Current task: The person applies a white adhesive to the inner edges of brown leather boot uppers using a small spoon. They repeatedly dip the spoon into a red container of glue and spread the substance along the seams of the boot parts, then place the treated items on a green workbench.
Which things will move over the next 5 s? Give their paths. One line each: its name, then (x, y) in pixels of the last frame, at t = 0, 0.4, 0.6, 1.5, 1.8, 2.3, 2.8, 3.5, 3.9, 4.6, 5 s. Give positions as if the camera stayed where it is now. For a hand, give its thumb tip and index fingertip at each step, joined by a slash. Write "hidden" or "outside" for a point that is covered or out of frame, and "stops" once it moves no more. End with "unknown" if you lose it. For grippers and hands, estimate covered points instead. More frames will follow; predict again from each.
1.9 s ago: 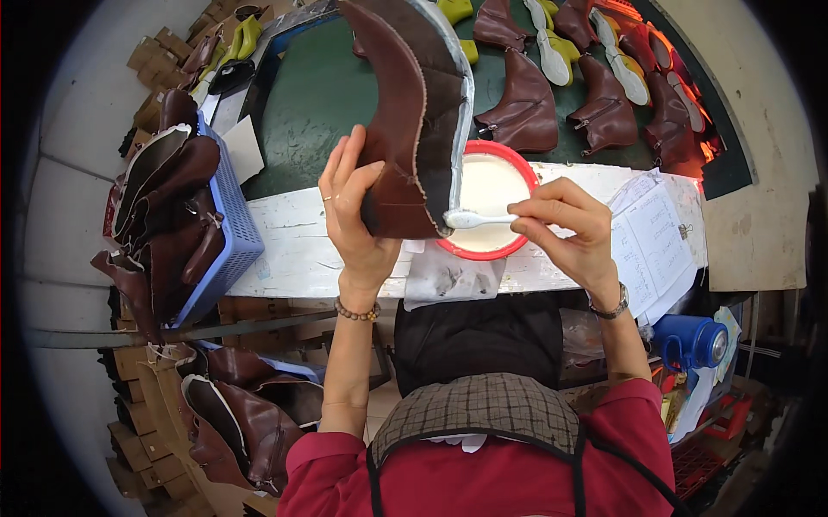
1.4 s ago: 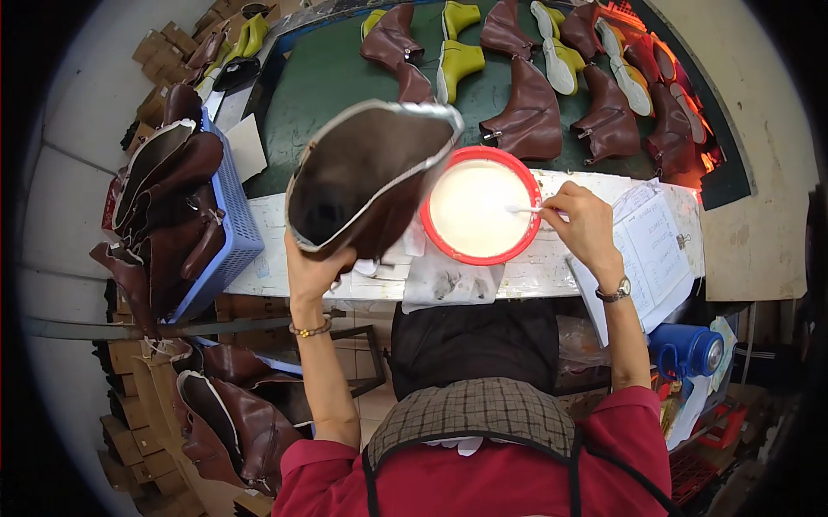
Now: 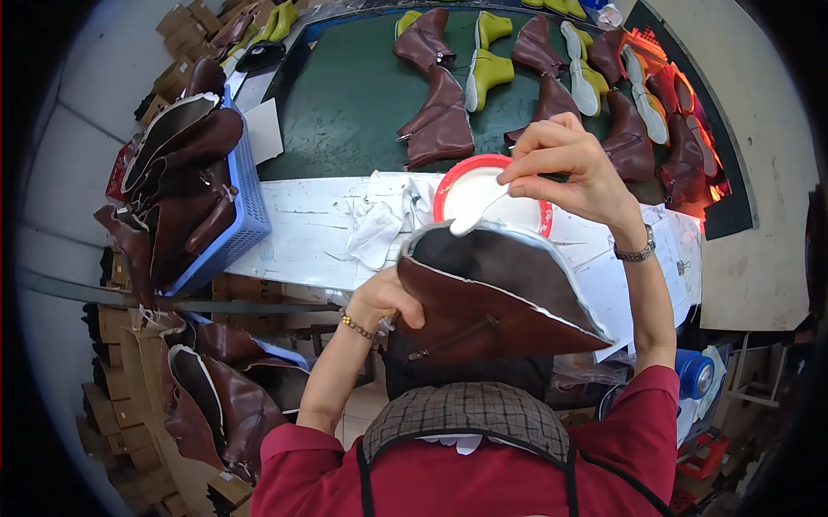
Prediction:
white and purple glue brush: (489, 204) (491, 175) (567, 141) (574, 201) (569, 191) (571, 183) (571, 178) (530, 214) (503, 220) (496, 209) (468, 231)
brown leather boot upper: (489, 295) (444, 255) (367, 170) (354, 77) (333, 73) (354, 66) stops
brown leather boot upper: (211, 406) (211, 406) (211, 406) (211, 406) (211, 406) (211, 406) (135, 412) (431, 297) (415, 296) (410, 277) (385, 226)
left hand: (413, 326)/(457, 276) (378, 302)/(401, 256) (343, 236)/(354, 203) (349, 89)/(341, 91) (354, 88)/(311, 83) (193, 362)/(156, 341) (128, 395)/(103, 392) (446, 265)/(444, 249) (442, 258)/(443, 247) (426, 226)/(427, 224) (372, 171)/(372, 169)
right hand: (514, 200)/(510, 184) (512, 168)/(506, 159) (571, 161)/(566, 158) (574, 217)/(570, 217) (573, 207)/(570, 205) (571, 200)/(569, 198) (575, 202)/(571, 197) (550, 215)/(547, 203) (523, 219)/(525, 206) (515, 211)/(518, 201) (494, 230)/(497, 218)

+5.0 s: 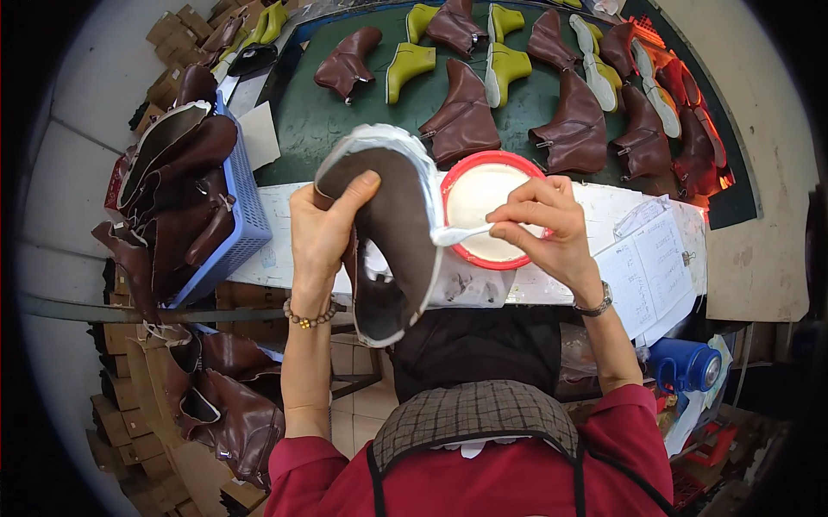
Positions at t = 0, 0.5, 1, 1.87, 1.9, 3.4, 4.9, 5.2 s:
white and purple glue brush: (471, 231) (550, 226) (558, 227) (526, 145) (520, 151) (506, 197) (525, 212) (510, 204)
brown leather boot upper: (386, 230) (354, 198) (341, 188) (441, 181) (436, 175) (424, 265) (435, 277) (462, 281)
left hand: (369, 173)/(369, 171) (370, 246)/(313, 181) (338, 242)/(316, 188) (419, 250)/(393, 201) (417, 244)/(389, 195) (362, 299)/(372, 272) (366, 303)/(363, 238) (399, 319)/(414, 251)
right hand: (497, 229)/(500, 217) (564, 230)/(569, 225) (571, 238)/(573, 232) (540, 156)/(542, 141) (536, 164)/(538, 149) (529, 204)/(529, 188) (545, 214)/(543, 202) (537, 207)/(535, 193)

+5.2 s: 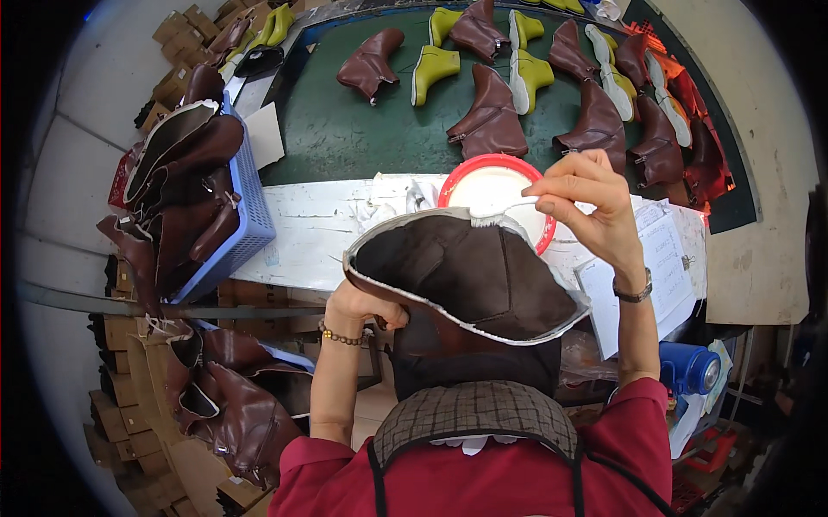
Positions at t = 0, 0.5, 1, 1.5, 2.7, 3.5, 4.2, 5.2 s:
white and purple glue brush: (510, 206) (459, 217) (554, 203) (591, 196) (586, 190) (552, 237) (534, 205) (547, 209)
brown leather boot upper: (463, 282) (487, 296) (413, 237) (346, 129) (367, 126) stops
brown leather boot upper: (172, 143) (172, 143) (172, 143) (172, 143) (191, 131) (350, 236) (408, 256) (356, 186)
left hand: (400, 318)/(416, 252) (421, 325)/(442, 295) (362, 286)/(340, 226) (330, 157)/(324, 144) (148, 135)/(135, 120) (415, 247)/(414, 207) (410, 231)/(411, 209) (349, 159)/(321, 145)
right hand: (536, 208)/(534, 195) (492, 205)/(485, 188) (558, 210)/(556, 200) (588, 212)/(582, 210) (587, 208)/(580, 206) (565, 246)/(567, 241) (550, 217)/(551, 200) (558, 221)/(559, 212)

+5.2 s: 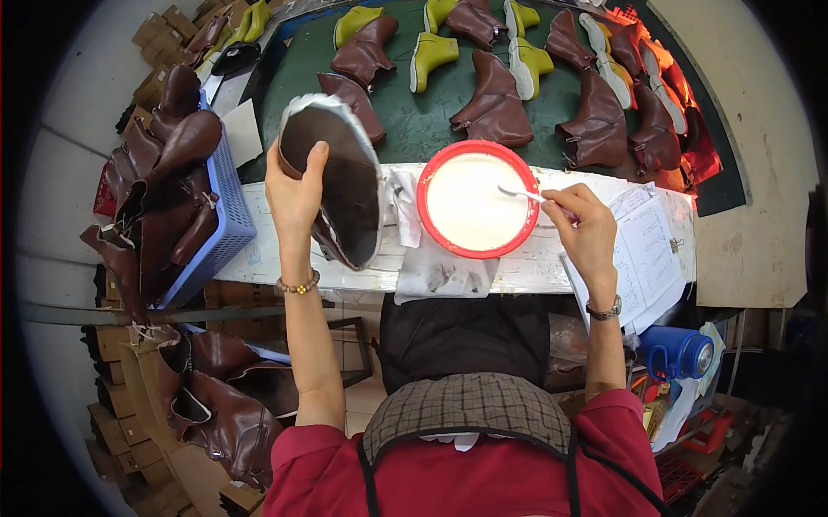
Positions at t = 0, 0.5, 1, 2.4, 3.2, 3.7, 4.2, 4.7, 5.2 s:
white and purple glue brush: (530, 195) (533, 207) (479, 209) (531, 193) (518, 202) (497, 187) (499, 186) (536, 199) (490, 171)
brown leather boot upper: (334, 178) (346, 196) (380, 161) (378, 148) (409, 236) (457, 264) (432, 253) (399, 219) (404, 216)
left hand: (326, 151)/(297, 139) (355, 249)/(315, 190) (370, 235)/(344, 175) (351, 212)/(329, 174) (346, 261)/(340, 226) (389, 283)/(398, 260) (356, 256)/(357, 222) (343, 263)/(341, 228) (355, 263)/(347, 229)
right hand: (542, 207)/(543, 198) (547, 217)/(548, 212) (503, 220)/(500, 205) (548, 205)/(547, 201) (533, 208)/(528, 194) (529, 185)/(524, 172) (522, 186)/(519, 170) (548, 203)/(544, 189) (518, 171)/(512, 156)

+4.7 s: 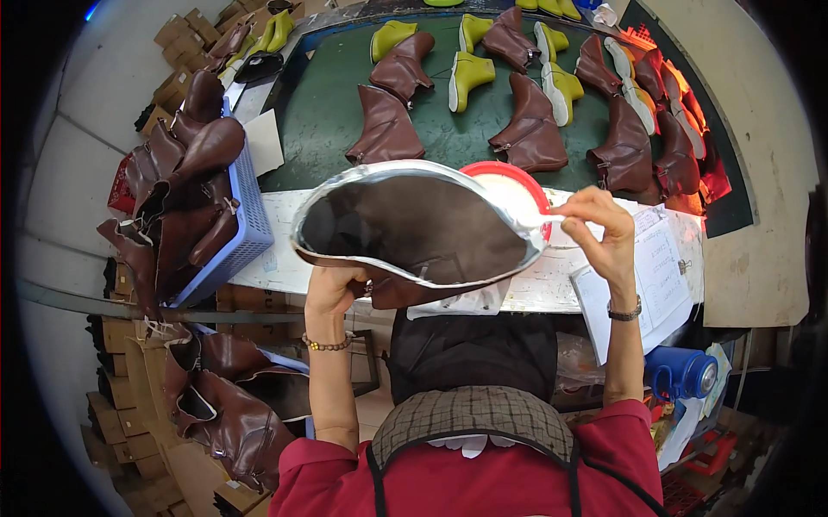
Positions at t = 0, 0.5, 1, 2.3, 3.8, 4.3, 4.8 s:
white and purple glue brush: (546, 220) (503, 192) (571, 197) (569, 191) (542, 245) (543, 245) (549, 235)
brown leather boot upper: (384, 129) (384, 129) (384, 129) (384, 129) (384, 129) (404, 126) (396, 122)
brown leather boot upper: (414, 235) (420, 233) (307, 151) (339, 81) stops
brown leather boot upper: (184, 359) (184, 359) (184, 359) (181, 376) (350, 252) stops
left hand: (358, 275)/(358, 242) (370, 276)/(364, 243) (321, 195)/(319, 194) (193, 376)/(162, 356) (379, 229)/(316, 193) (399, 182)/(372, 124) (391, 144)/(348, 99)
right hand: (558, 224)/(554, 210) (530, 193)/(524, 178) (571, 216)/(566, 213) (571, 208)/(569, 204) (554, 249)/(560, 246) (550, 250)/(556, 247) (560, 242)/(565, 239)

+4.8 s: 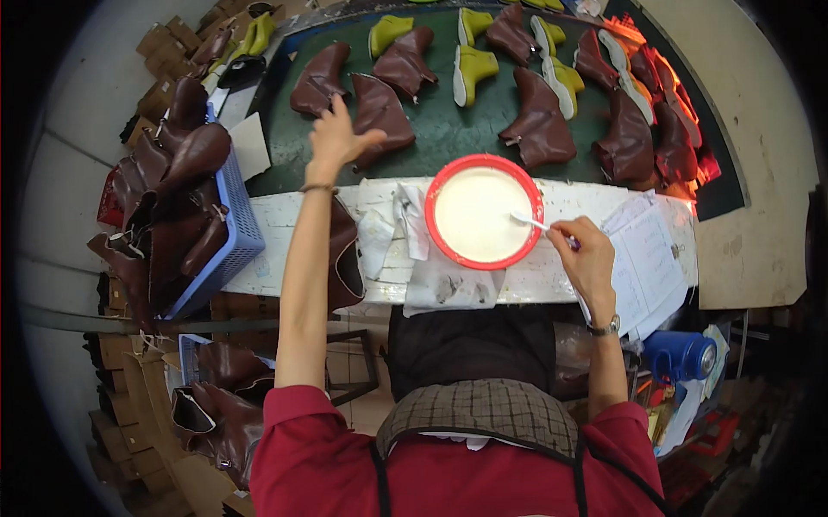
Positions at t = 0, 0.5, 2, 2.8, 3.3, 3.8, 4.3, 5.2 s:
white and purple glue brush: (541, 226) (535, 235) (490, 199) (545, 162) (496, 229) (531, 221) (523, 191) (508, 227)
brown leather boot upper: (382, 119) (434, 96) (434, 96) (434, 96) (434, 96) (434, 96) (434, 96) hidden
brown leather boot upper: (340, 256) (339, 252) (406, 218) (433, 194) (392, 175) (374, 202) (442, 225) (328, 154)
left hand: (377, 142)/(331, 99) (346, 229)/(290, 196) (384, 167)/(387, 163) (461, 285)/(404, 210) (428, 255)/(359, 182) (405, 297)/(352, 223) (427, 316)/(407, 228) (411, 227)/(362, 179)
right hand: (552, 232)/(557, 229) (546, 246)/(551, 242) (497, 213)/(499, 205) (499, 190)/(496, 192) (454, 255)/(448, 244) (539, 224)/(545, 215) (543, 204)/(546, 192) (532, 234)/(538, 215)

